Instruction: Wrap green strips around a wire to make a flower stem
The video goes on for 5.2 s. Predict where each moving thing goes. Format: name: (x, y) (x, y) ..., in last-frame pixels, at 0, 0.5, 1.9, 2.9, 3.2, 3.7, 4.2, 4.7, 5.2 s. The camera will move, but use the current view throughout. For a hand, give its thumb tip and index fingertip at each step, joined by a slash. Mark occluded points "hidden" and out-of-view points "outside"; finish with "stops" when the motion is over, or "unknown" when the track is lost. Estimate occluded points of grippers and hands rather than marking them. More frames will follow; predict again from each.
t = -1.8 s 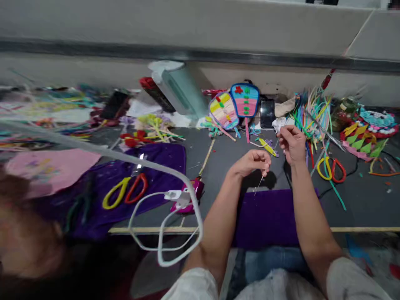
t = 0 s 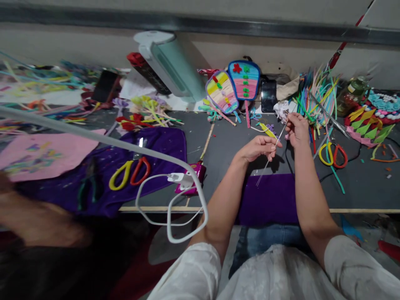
thin silver wires: (273, 152) (268, 153) (255, 135) (245, 133) (244, 132) (242, 130) (245, 133) (245, 139) (266, 159)
left hand: (276, 149)/(281, 147) (272, 144)/(276, 142) (257, 127)/(259, 125) (241, 119)/(240, 120) (239, 119)/(238, 120) (239, 120)/(238, 121) (241, 120)/(239, 120) (238, 121)/(236, 120) (272, 138)/(270, 137)
right hand: (288, 115)/(291, 116) (286, 111)/(288, 115) (262, 142)/(257, 144) (268, 159)/(266, 160) (268, 158)/(266, 158) (269, 158)/(266, 159) (270, 158)/(267, 159) (267, 165)/(267, 165) (273, 120)/(274, 123)

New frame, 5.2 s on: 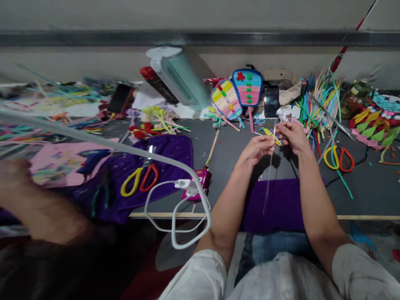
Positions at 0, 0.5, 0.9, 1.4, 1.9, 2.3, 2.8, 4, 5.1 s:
thin silver wires: (271, 164) (276, 170) (276, 171) (274, 164) stops
left hand: (276, 143)/(274, 141) (281, 146)/(280, 142) (280, 145)/(277, 143) (272, 138)/(270, 136) stops
right hand: (276, 125)/(277, 128) (277, 129)/(280, 129) (275, 130)/(277, 129) (324, 113)/(320, 116) (320, 123)/(320, 125) (332, 125)/(332, 126) (315, 136)/(316, 138) (319, 125)/(319, 122) (325, 123)/(327, 120)

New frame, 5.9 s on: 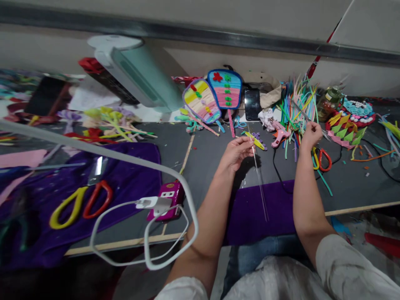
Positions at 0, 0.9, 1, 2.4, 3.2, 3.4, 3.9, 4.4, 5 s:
light green pipe cleaner: hidden hidden hidden hidden hidden hidden (304, 121) (302, 120) (280, 129)
right hand: (311, 123)/(309, 124) (301, 124)/(301, 127) (298, 124)/(298, 128) (312, 127)/(310, 127) (300, 134)/(303, 130) (300, 132)/(302, 129) (306, 127)/(306, 126) (308, 121)/(305, 119) (255, 137)/(248, 132)

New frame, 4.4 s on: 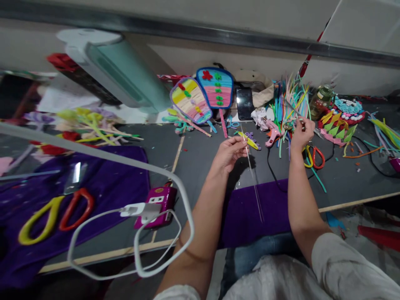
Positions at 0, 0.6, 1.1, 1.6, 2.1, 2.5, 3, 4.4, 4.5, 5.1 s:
light green pipe cleaner: (295, 119) (273, 128) (270, 131) (272, 132) (273, 131) (273, 125) (267, 122) (286, 115) (288, 115) (278, 111)
left hand: (248, 143)/(245, 141) (247, 142)/(244, 140) (242, 141)/(239, 138) (244, 141)/(241, 139) (244, 140)/(241, 140) (241, 138)/(237, 138) (240, 138)/(237, 137) (256, 144)/(254, 144) stops
right hand: (301, 120)/(298, 118) (248, 137)/(240, 132) (244, 138)/(236, 134) (245, 138)/(237, 135) (245, 138)/(238, 136) (243, 139)/(238, 132) (242, 135)/(244, 137) (251, 129)/(255, 131) (251, 129)/(255, 132) (251, 129)/(253, 127)

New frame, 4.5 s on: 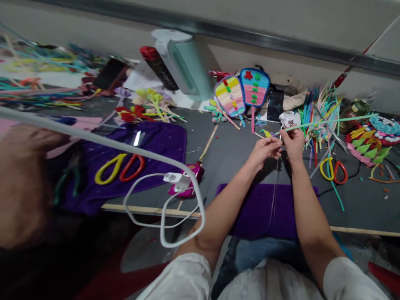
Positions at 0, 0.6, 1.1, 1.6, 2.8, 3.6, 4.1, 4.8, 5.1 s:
thin silver wires: (277, 175) (274, 175) (274, 174) (266, 162) (247, 124) (254, 134) (272, 164) stops
light green pipe cleaner: (320, 122) (311, 117) (313, 116) (314, 126) (310, 129) (314, 128) (310, 129) (312, 130) (315, 130)
left hand: (284, 143)/(281, 144) (283, 145)/(279, 145) (282, 145)/(278, 144) (266, 134)/(264, 133) (250, 126)/(250, 123) (243, 122)/(241, 122) (275, 137)/(273, 136) (279, 140)/(274, 139) (279, 140)/(272, 134)

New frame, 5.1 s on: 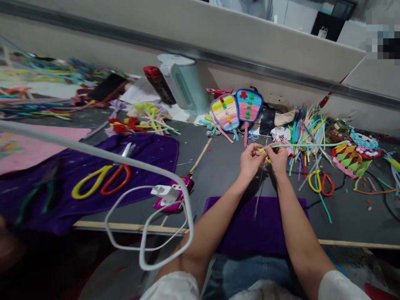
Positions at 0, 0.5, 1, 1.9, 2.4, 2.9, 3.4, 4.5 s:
thin silver wires: (261, 175) (260, 172) (257, 174) (252, 176) stops
light green pipe cleaner: (301, 145) (311, 157) (312, 158) (291, 143) (294, 138) (303, 133) (304, 137) (310, 133)
left hand: (269, 154)/(263, 148) (266, 152)/(266, 150) (268, 151)/(265, 149) (265, 153)/(266, 149) (268, 156)/(267, 153) (271, 157)/(269, 155) (269, 153)/(267, 155) (267, 156)/(267, 158)

